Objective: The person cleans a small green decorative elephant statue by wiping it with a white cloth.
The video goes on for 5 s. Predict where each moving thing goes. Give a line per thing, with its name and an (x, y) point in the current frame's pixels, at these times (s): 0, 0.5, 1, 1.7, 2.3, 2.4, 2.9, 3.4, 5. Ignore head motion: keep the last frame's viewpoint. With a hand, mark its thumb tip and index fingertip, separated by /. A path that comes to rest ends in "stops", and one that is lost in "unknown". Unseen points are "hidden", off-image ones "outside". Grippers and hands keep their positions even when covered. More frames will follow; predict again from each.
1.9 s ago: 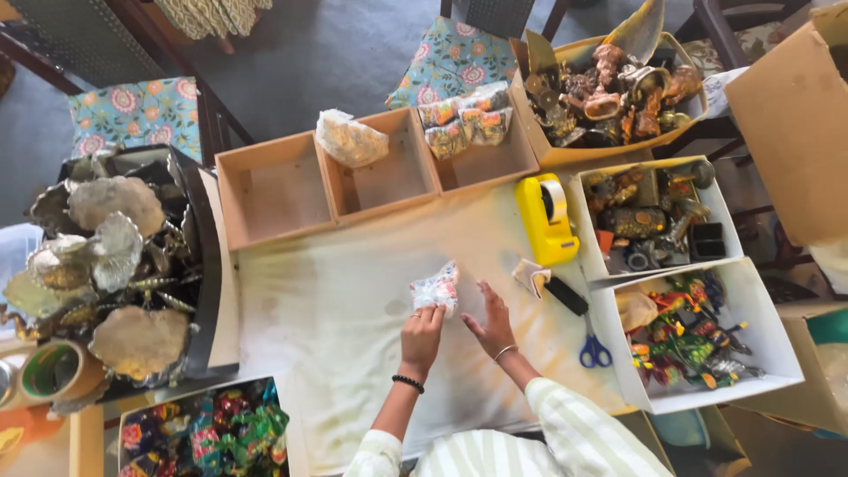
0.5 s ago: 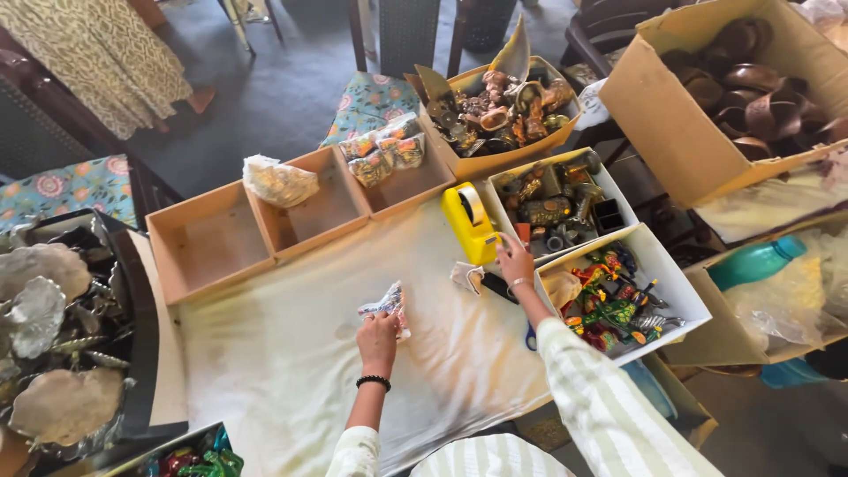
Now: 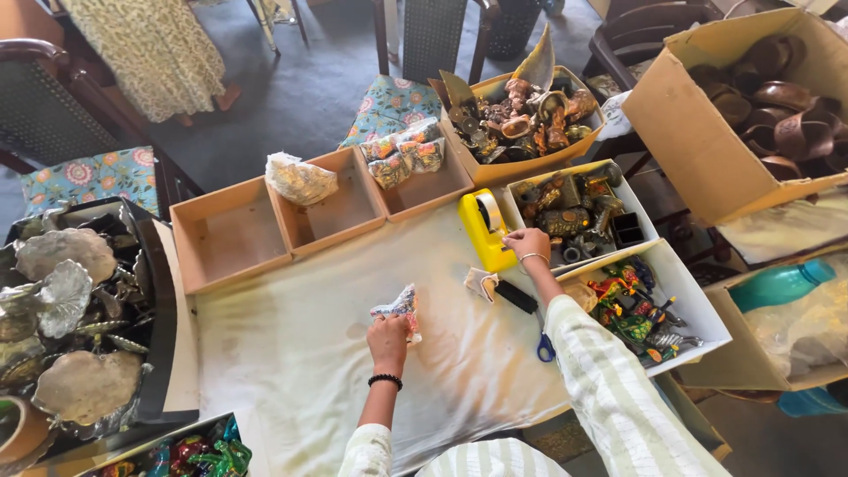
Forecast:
bubble-wrapped colorful figurine: (400, 309) (399, 310) (402, 308) (401, 310) (399, 307) (396, 309) (386, 308) (353, 315) (289, 204)
left hand: (404, 328)/(406, 330) (406, 329)/(406, 329) (407, 327)/(408, 327) (404, 327)/(406, 328) (405, 326)/(405, 329) (398, 328)/(402, 331) (407, 334)/(389, 314) (338, 334)/(343, 302) (406, 323)/(414, 314)
right hand: (503, 238)/(509, 236) (507, 249)/(521, 232) (508, 250)/(523, 235) (439, 345)/(433, 303) (415, 329)/(411, 278) (417, 311)/(418, 287) (434, 301)/(433, 301) (440, 299)/(438, 299) (435, 319)/(432, 321)

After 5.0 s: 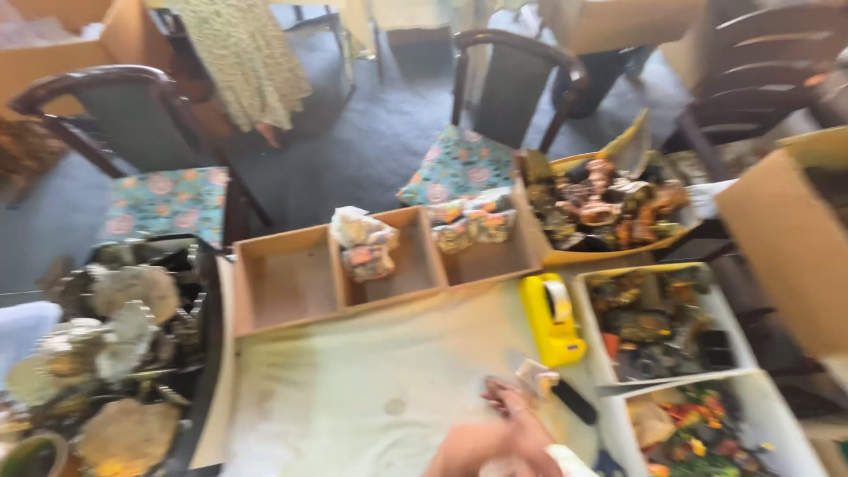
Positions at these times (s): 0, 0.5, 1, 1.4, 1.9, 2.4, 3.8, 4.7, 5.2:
white wiping cloth: (535, 379) (535, 379) (522, 364) (469, 378) (464, 410) (462, 433) (423, 431) (425, 400) (430, 396)
small green animal statue: outside outside outside outside outside outside (430, 405) (420, 412) (420, 412)
right hand: (486, 382)/(483, 382) (505, 386)/(498, 379) (523, 370)/(516, 361) (470, 376)/(470, 368) (463, 414)/(467, 402) (465, 440)/(470, 415) (436, 434)/(425, 424) (436, 411)/(421, 403) (437, 403)/(423, 395)

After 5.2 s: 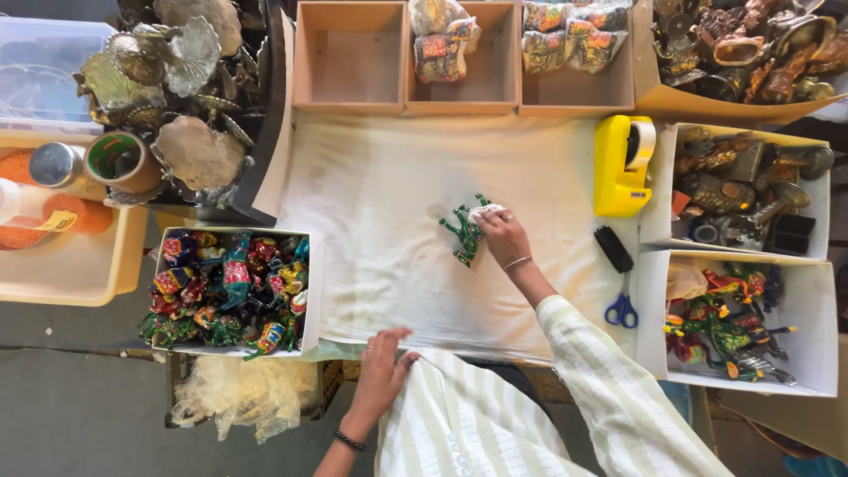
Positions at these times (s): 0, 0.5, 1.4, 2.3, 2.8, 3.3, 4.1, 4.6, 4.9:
white wiping cloth: (485, 212) (475, 225) (469, 231) (481, 229) (478, 230) (481, 235) (477, 233) stops
small green animal statue: (468, 232) (468, 232) (460, 237) (455, 237) (465, 264) stops
left hand: (416, 354)/(409, 333) (464, 406)/(482, 387) (450, 266)/(450, 260) (449, 271)/(447, 266) (461, 257)/(452, 265) (448, 256)/(459, 263) stops
right hand: (486, 225)/(476, 214) (481, 242)/(467, 229) (473, 253)/(460, 242) (477, 248)/(474, 231) (481, 247)/(478, 228) (487, 258)/(478, 236) (485, 246)/(479, 233) (473, 255)/(465, 250) (468, 254)/(461, 249)

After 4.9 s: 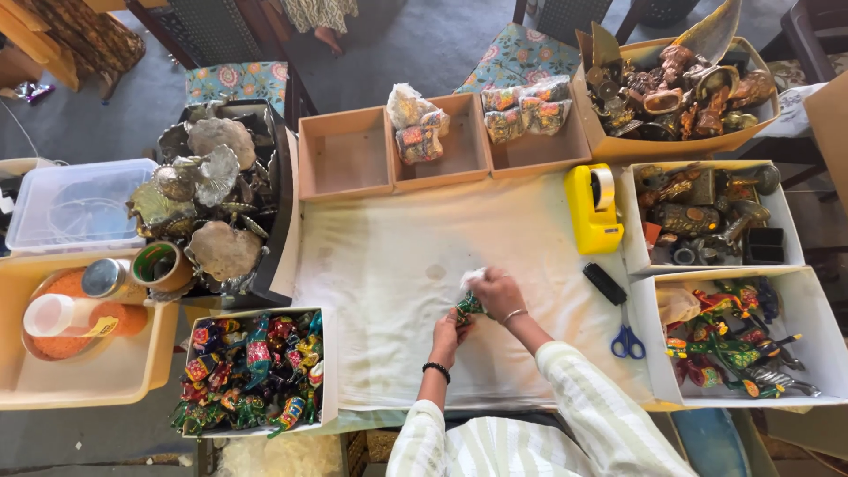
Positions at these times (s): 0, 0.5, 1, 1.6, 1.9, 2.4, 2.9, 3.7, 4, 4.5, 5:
white wiping cloth: (472, 278) (468, 289) (479, 273) (472, 294) (464, 285) (474, 279) (475, 287) (470, 286) (484, 290) (464, 302) (470, 296)
left hand: (453, 305)/(467, 314) (452, 307)/(463, 308) (459, 318)/(455, 302) (457, 319)/(456, 306) (455, 318)/(454, 306) (458, 318)/(455, 305) (448, 297)/(450, 292) (466, 326)/(453, 301) (467, 331)/(453, 306) (460, 334)/(449, 306) (457, 329)/(447, 303)
right hand: (471, 298)/(464, 294) (470, 304)/(462, 297) (484, 283)/(476, 268) (460, 323)/(458, 297) (451, 319)/(450, 291) (472, 330)/(458, 283) (460, 305)/(459, 292) (463, 311)/(468, 283) (456, 331)/(457, 299) (445, 340)/(438, 311) (454, 322)/(462, 290)

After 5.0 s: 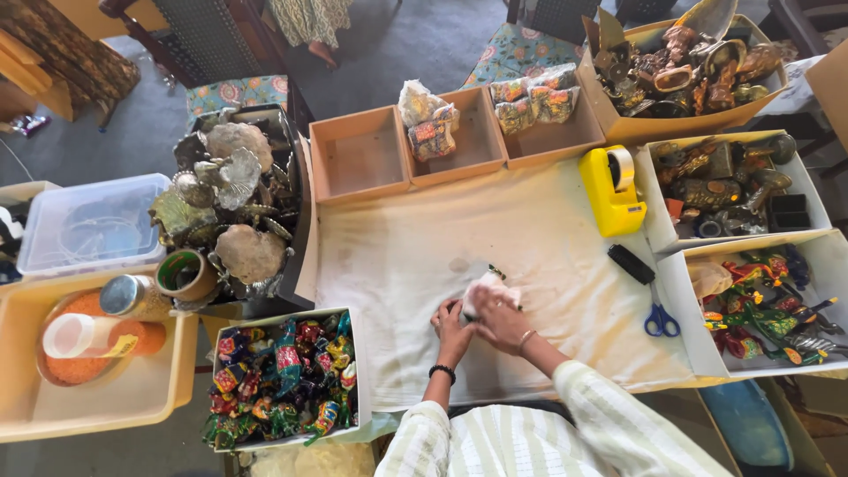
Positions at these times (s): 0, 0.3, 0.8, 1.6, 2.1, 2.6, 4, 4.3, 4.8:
white wiping cloth: (489, 290) (480, 293) (491, 281) (487, 284) (479, 292) (477, 294) (483, 290) (489, 287) (476, 317)
small green animal statue: (481, 295) (485, 289) (472, 310) (471, 309) (477, 296) (478, 292) (482, 285) (496, 287) (500, 285)
right hand: (475, 318)/(480, 285) (470, 330)/(467, 297) (480, 316)/(480, 283) (485, 351)/(475, 287) (483, 353)/(466, 304) (472, 339)/(463, 303) (476, 330)/(470, 297) (481, 324)/(472, 293) (467, 303)/(459, 292)

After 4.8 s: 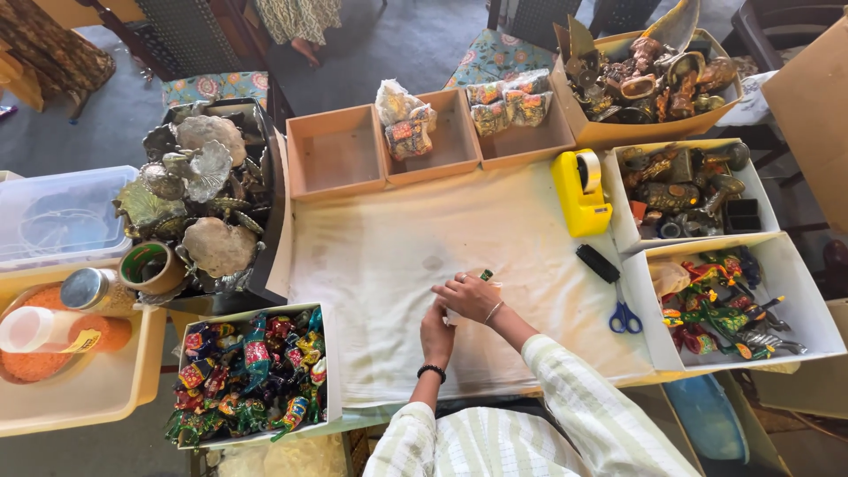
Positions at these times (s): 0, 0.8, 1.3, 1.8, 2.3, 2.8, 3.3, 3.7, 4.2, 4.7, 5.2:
white wiping cloth: (449, 314) (469, 283) (456, 299) (456, 309) (456, 303) (450, 294) (458, 277) (465, 276) (480, 276) (474, 259) (475, 261)
small green animal statue: (474, 284) (466, 305) (470, 285) (458, 285) (442, 290) (449, 303) (454, 301) (462, 299) (477, 308) stops
left hand: (449, 321)/(446, 304) (470, 317)/(459, 313) (460, 320)/(460, 319) (423, 295)/(422, 286) (432, 288)/(429, 280) (444, 296)/(442, 280) (450, 284)/(445, 282) (460, 281)/(446, 282) (465, 291)/(459, 294) (444, 293)/(457, 301) (461, 304)/(479, 309)
right hand: (441, 300)/(434, 289) (474, 252)/(474, 247) (459, 280)/(491, 255) (456, 287)/(454, 285) (452, 273)/(465, 291) (445, 277)/(456, 253) (448, 281)/(463, 250) (450, 279)/(464, 270) (471, 268)/(470, 274) (456, 260)/(478, 271) (461, 263)/(469, 258)

